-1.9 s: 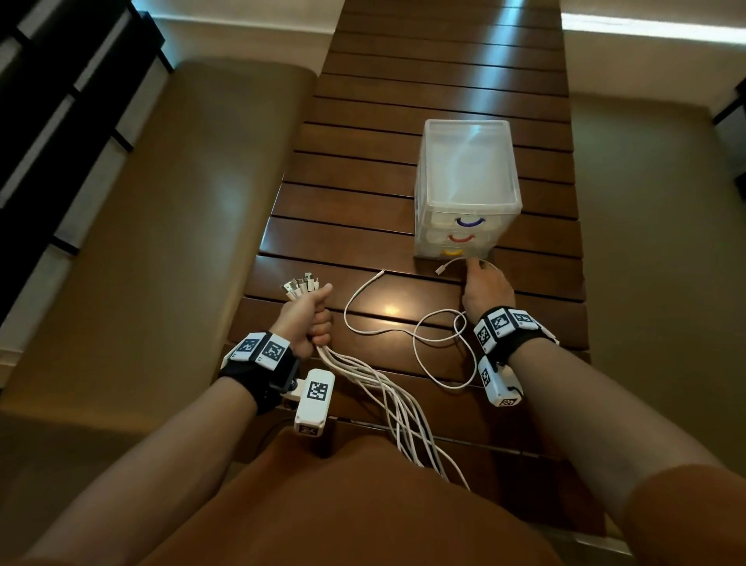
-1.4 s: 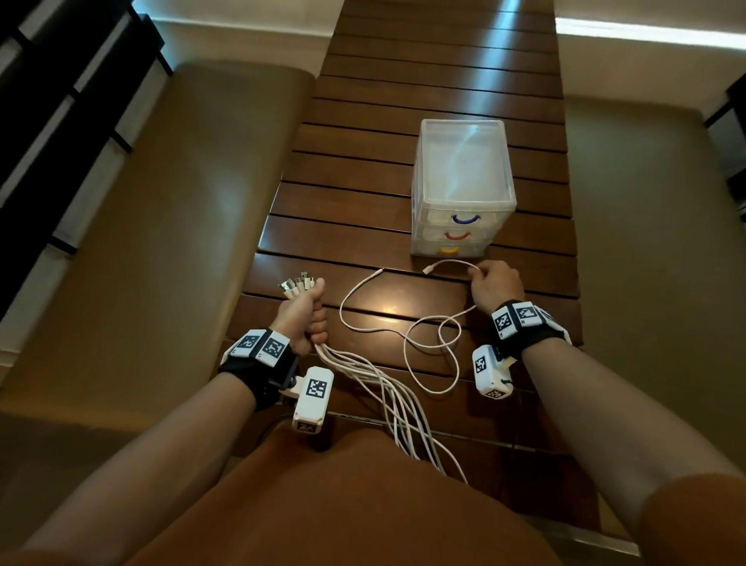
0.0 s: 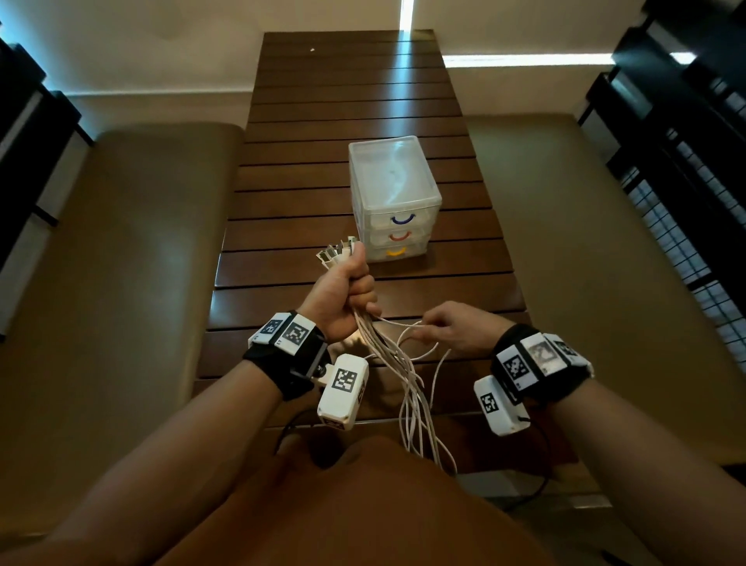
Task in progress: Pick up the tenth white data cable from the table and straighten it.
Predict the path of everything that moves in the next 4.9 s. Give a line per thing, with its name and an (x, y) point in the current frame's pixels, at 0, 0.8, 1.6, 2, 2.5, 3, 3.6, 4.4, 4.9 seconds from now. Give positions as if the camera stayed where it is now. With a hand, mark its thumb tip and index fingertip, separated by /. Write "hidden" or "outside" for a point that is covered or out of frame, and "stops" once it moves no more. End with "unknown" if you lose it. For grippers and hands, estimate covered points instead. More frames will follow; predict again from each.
white data cable: (410, 328) (524, 322) (696, 414) (615, 360) (581, 485) hidden hidden hidden hidden
bundle of white data cables: (387, 349) (454, 368) (537, 420) (533, 377) (537, 385) (581, 439) (594, 443) (570, 463) (541, 422)
left hand: (362, 243)/(352, 276) (485, 306)/(470, 293) (599, 367)/(604, 367) (592, 301)/(598, 311) (614, 319)/(636, 337) (683, 382)/(686, 411) (744, 361)/outside (645, 413)/(649, 433) unknown
right hand: (409, 331)/(422, 346) (569, 230)/(506, 275) (616, 340)/(632, 307) (601, 395)/(580, 390) (590, 483)/(586, 481) (613, 487)/(615, 459) (522, 459)/(542, 492) (722, 335)/(645, 333) (526, 279)/(516, 288)

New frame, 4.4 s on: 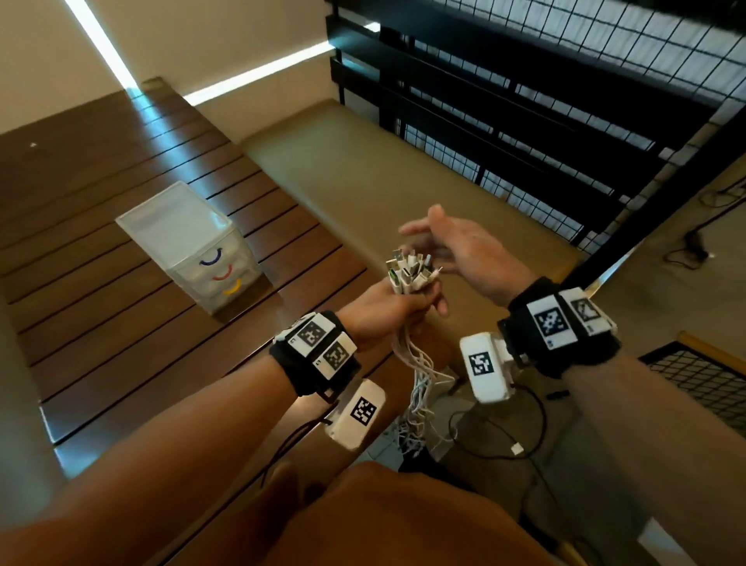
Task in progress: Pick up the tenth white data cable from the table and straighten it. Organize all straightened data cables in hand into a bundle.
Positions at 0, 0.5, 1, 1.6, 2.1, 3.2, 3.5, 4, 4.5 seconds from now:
bundle of white data cables: (414, 359) (375, 347) (331, 333) (254, 288) (287, 255) (221, 355) (221, 351) (216, 356) (218, 350)
right hand: (425, 215)/(398, 239) (277, 255)/(298, 262) (287, 164)/(253, 171) (255, 295)/(269, 304) (202, 265)/(236, 278) (85, 307)/(90, 304) (87, 309)/(93, 294) (77, 324)/(82, 299) (70, 307)/(89, 300)

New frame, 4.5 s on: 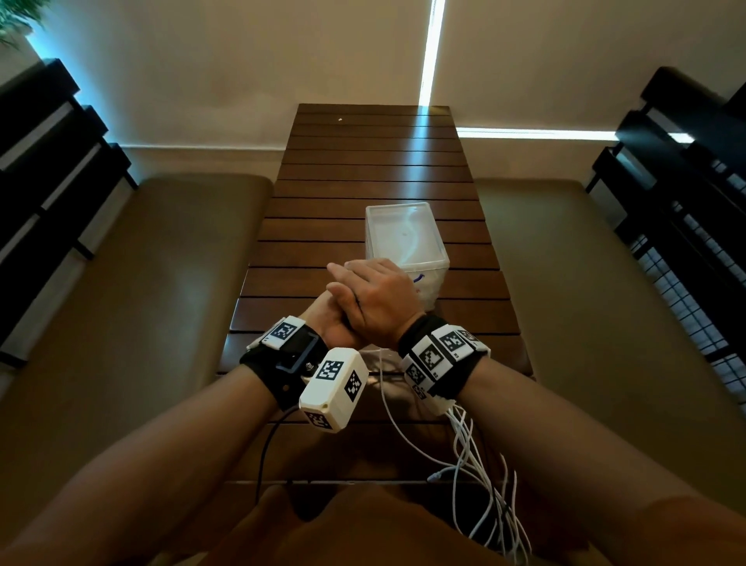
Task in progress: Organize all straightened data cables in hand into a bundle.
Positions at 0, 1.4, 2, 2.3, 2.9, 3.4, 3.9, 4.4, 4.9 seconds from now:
bundle of white data cables: (385, 369) (376, 302) (384, 314) (380, 316) (409, 277) (413, 316) (478, 305) (638, 406) (642, 397)
left hand: (361, 286)/(386, 274) (399, 275)/(381, 299) (396, 299)/(386, 301) (386, 308)/(376, 307) (374, 250)/(394, 271) (394, 288)/(419, 290) (478, 243)/(499, 203) (639, 324)/(694, 284) (660, 361)/(717, 343)
right hand: (331, 276)/(333, 269) (372, 196)/(351, 220) (360, 198)/(357, 216) (352, 237)/(347, 221) (380, 275)/(397, 293) (429, 347)/(438, 278) (463, 378)/(479, 388) (666, 488)/(659, 474) (734, 416)/outside

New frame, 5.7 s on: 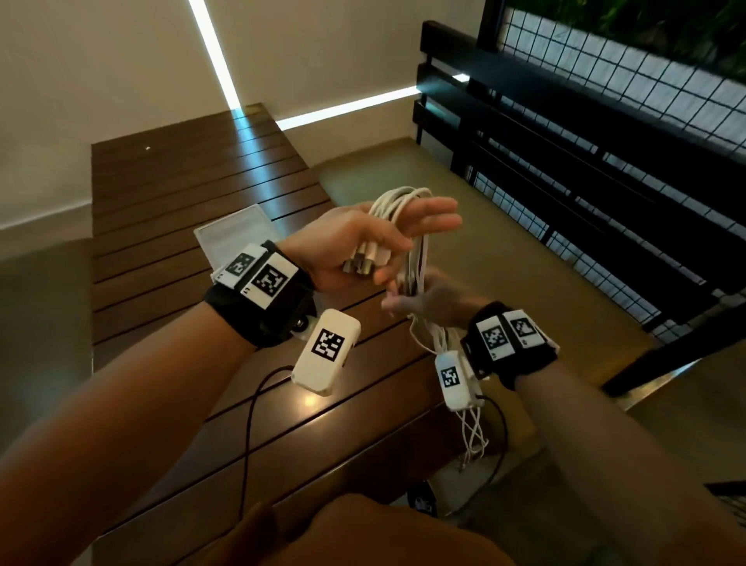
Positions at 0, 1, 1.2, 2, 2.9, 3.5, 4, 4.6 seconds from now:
bundle of white data cables: (414, 263) (406, 248) (404, 256) (385, 270) (246, 247) (237, 246) (243, 275) (244, 256)
left hand: (408, 250)/(452, 210) (365, 256)/(397, 214) (371, 270)/(402, 234) (385, 284)/(406, 285) (280, 265)/(280, 257) (276, 272)/(266, 282) (260, 279)/(271, 263) (271, 247)/(271, 261)
right hand: (381, 303)/(389, 304) (458, 286)/(457, 290) (457, 303)/(456, 305) (408, 302)/(405, 228) (205, 174)/(202, 208) (174, 155)/(185, 200) (178, 158)/(208, 216) (233, 135)/(194, 177)

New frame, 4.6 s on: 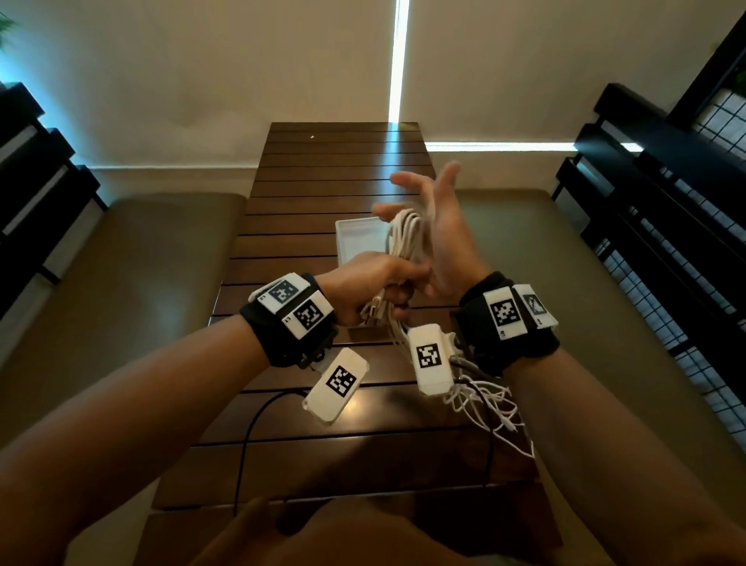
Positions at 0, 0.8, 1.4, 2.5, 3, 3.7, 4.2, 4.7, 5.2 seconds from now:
bundle of white data cables: (399, 268) (346, 260) (357, 257) (374, 267) (381, 266) (377, 284) (349, 265) (323, 254) (303, 265)
left hand: (424, 269)/(422, 282) (376, 254)/(377, 276) (382, 280)/(392, 281) (403, 303)/(402, 302) (404, 294)/(414, 281) (413, 285)/(430, 284) (385, 244)/(373, 259) (329, 208)/(321, 231) (322, 237)/(318, 247)
right hand: (445, 164)/(387, 187) (356, 248)/(364, 269) (345, 246)/(371, 239) (343, 224)/(342, 206) (356, 173)/(375, 181) (347, 181)/(354, 191) (359, 215)/(354, 187) (349, 306)/(355, 322) (338, 291)/(324, 273)

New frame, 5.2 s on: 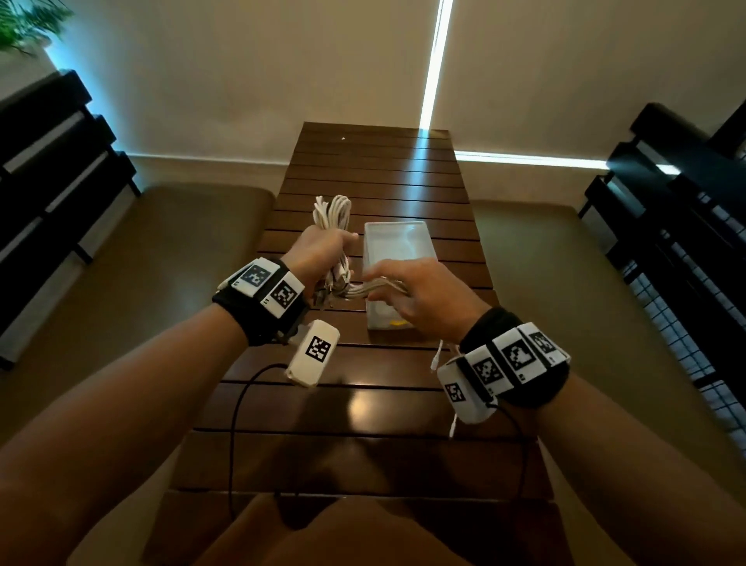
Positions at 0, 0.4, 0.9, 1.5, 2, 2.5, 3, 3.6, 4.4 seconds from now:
bundle of white data cables: (338, 263) (355, 263) (369, 262) (399, 264) (454, 276) (442, 276) (481, 272) (483, 292) (486, 302)
left hand: (357, 237)/(353, 246) (382, 229)/(376, 270) (394, 308)/(396, 292) (431, 274)/(437, 286) (482, 282)/(496, 282) (465, 294)/(465, 293) (510, 310)/(503, 302) (497, 319)/(491, 315) (513, 327)/(518, 321)
right hand: (372, 291)/(359, 273) (368, 269)/(365, 256) (371, 266)/(385, 248) (434, 304)/(443, 298) (544, 371)/(543, 317) (472, 283)/(465, 271) (505, 235)/(497, 257) (501, 230)/(480, 239) (494, 211)/(508, 244)

